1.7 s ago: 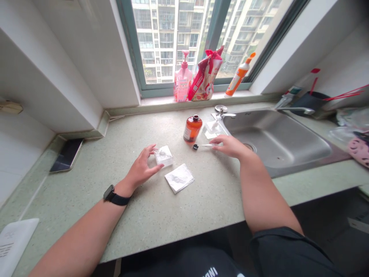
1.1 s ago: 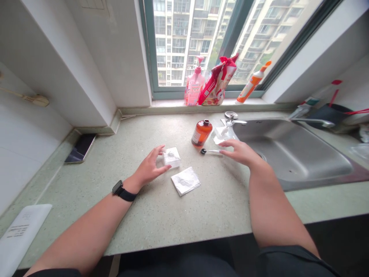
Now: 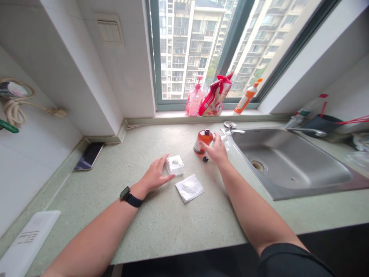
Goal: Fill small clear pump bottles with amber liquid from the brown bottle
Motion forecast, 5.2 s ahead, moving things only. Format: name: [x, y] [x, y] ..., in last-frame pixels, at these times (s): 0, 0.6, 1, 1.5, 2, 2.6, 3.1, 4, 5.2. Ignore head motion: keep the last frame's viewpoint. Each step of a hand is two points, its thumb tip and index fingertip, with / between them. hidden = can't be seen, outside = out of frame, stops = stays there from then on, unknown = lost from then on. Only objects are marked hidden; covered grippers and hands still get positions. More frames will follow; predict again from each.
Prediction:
amber brown bottle: [203, 142] [202, 141] [198, 142] [193, 146] stops
right hand: [199, 140]/[212, 132] [196, 148]/[204, 142] [195, 149]/[202, 136] [196, 151]/[194, 138] [197, 152]/[190, 140] stops

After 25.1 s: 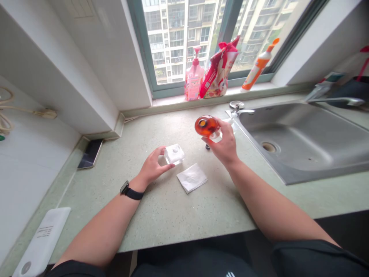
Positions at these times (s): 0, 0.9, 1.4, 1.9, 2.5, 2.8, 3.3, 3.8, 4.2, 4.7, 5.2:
white pump head with tube: hidden hidden hidden [224, 146] [225, 140] [213, 140] [198, 144] [189, 147] [179, 146] [176, 150] [177, 150]
right hand: [203, 137]/[212, 118] [204, 137]/[211, 125] [207, 134]/[215, 122] [228, 140]/[228, 138] [225, 146]/[226, 142] [214, 144]/[215, 140] [197, 147]/[197, 143] [190, 151]/[189, 146] [178, 150]/[179, 139] [177, 155]/[175, 144] [175, 154]/[174, 144]

